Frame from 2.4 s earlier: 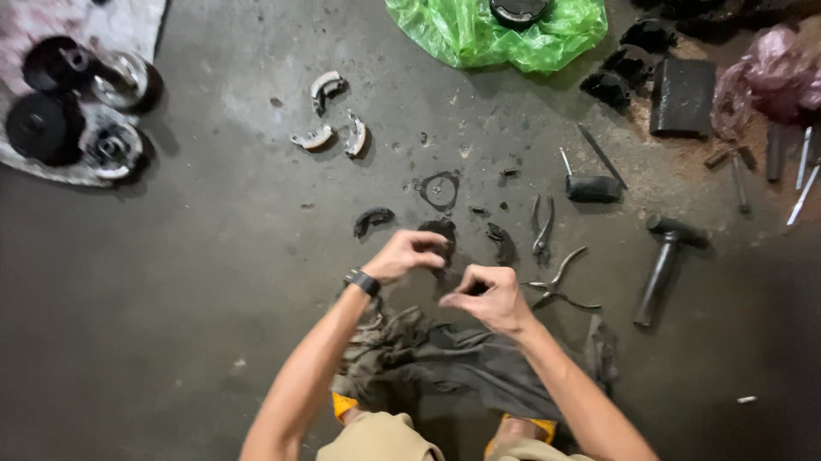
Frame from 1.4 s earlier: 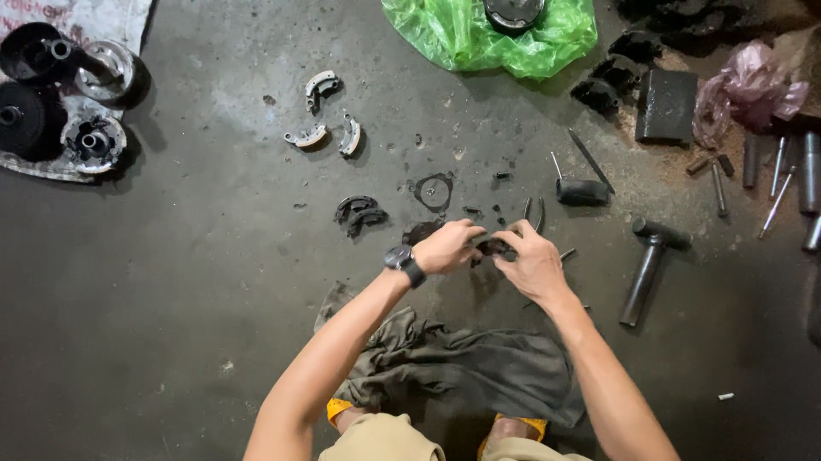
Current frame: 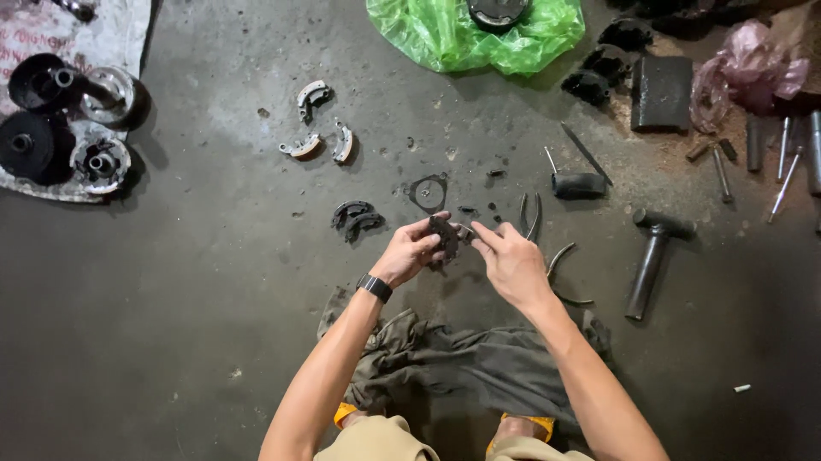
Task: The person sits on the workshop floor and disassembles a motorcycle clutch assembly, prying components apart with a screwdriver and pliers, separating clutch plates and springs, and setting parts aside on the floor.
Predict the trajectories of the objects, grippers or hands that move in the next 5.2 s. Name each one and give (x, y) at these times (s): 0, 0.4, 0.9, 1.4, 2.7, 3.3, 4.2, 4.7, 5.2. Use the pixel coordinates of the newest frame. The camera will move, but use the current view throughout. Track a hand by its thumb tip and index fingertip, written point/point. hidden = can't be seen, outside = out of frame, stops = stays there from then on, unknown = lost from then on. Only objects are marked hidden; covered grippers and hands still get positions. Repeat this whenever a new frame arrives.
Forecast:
black curved clutch shoe: (364, 224) (364, 224) (364, 224) (364, 224) (380, 215) (385, 235) (512, 199) hidden hidden
black curved clutch shoe: (351, 210) (351, 210) (351, 210) (351, 210) hidden hidden (502, 188) hidden hidden
black curved clutch shoe: (444, 238) (447, 240) (449, 250) (438, 243) hidden hidden (516, 209) hidden hidden
thin metal rod: (464, 229) (491, 247) (497, 266) hidden (579, 256) stops
left hand: (436, 235)/(448, 213) (440, 237)/(450, 215) (445, 254)/(451, 237) (440, 258)/(442, 245) (365, 231)/(375, 193) (372, 256)/(384, 217) (454, 266)/(471, 220) unknown
right hand: (477, 245)/(474, 227) (472, 244)/(471, 237) (459, 265)/(467, 258) (488, 252)/(496, 251) (436, 242)/(435, 230) (434, 247)/(436, 231) (524, 212)/(513, 200) outside outside

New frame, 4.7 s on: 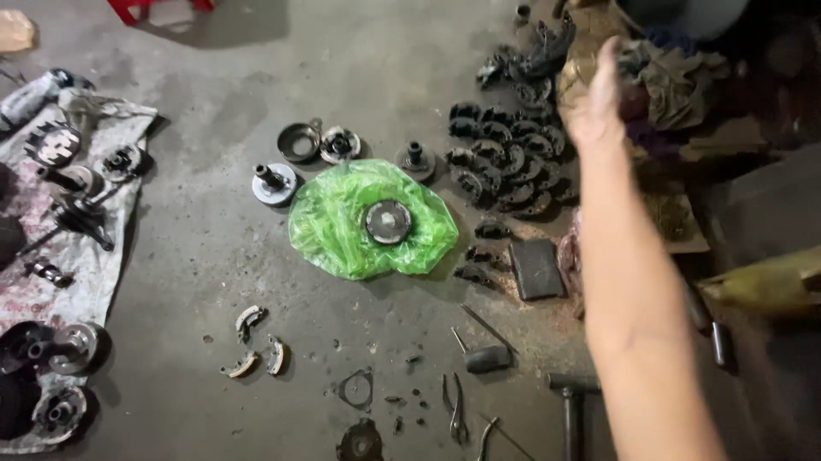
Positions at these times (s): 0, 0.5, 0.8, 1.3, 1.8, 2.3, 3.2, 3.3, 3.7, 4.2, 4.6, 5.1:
silver curved clutch shoe: (241, 366) (241, 366) (241, 366) (241, 366) (241, 366) (255, 372) outside outside outside (381, 458) outside outside
silver curved clutch shoe: (276, 356) (276, 356) (276, 356) (276, 356) (276, 356) (276, 356) (276, 356) (276, 356) (276, 356) (276, 356) (276, 356) (318, 382)
right hand: (618, 45)/(604, 64) (569, 218)/(567, 210) (442, 430)/(441, 421) (386, 420)/(382, 403) outside/(377, 455) outside/(376, 456) (393, 453)/(380, 438) (393, 452)/(381, 435) (400, 452)/(406, 439) outside/(378, 455) outside (380, 432)/(378, 420)

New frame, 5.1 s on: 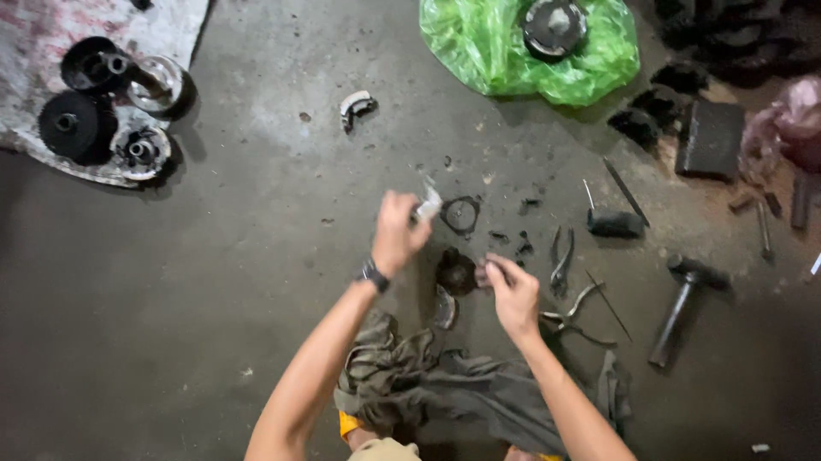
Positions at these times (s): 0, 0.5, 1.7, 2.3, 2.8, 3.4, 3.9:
round black clutch plate: (457, 271) (457, 271) (457, 271) (457, 271) (457, 271) (471, 255) (473, 274)
silver curved clutch shoe: (428, 205) hidden (423, 250) (423, 250) hidden hidden hidden
silver curved clutch shoe: (355, 105) (355, 105) (384, 139) (472, 287) (491, 251) hidden hidden
left hand: (421, 213)/(412, 200) (478, 313)/(464, 278) (372, 145)/(367, 134) (468, 280)/(464, 280) (440, 265)/(442, 238) (437, 248)/(451, 231) (449, 263)/(458, 227)
right hand: (488, 269)/(484, 258) (498, 282)/(506, 271) (488, 263)/(489, 254) (480, 290)/(477, 277) (491, 255)/(491, 244) (493, 258)/(495, 248) (525, 279)/(524, 256)

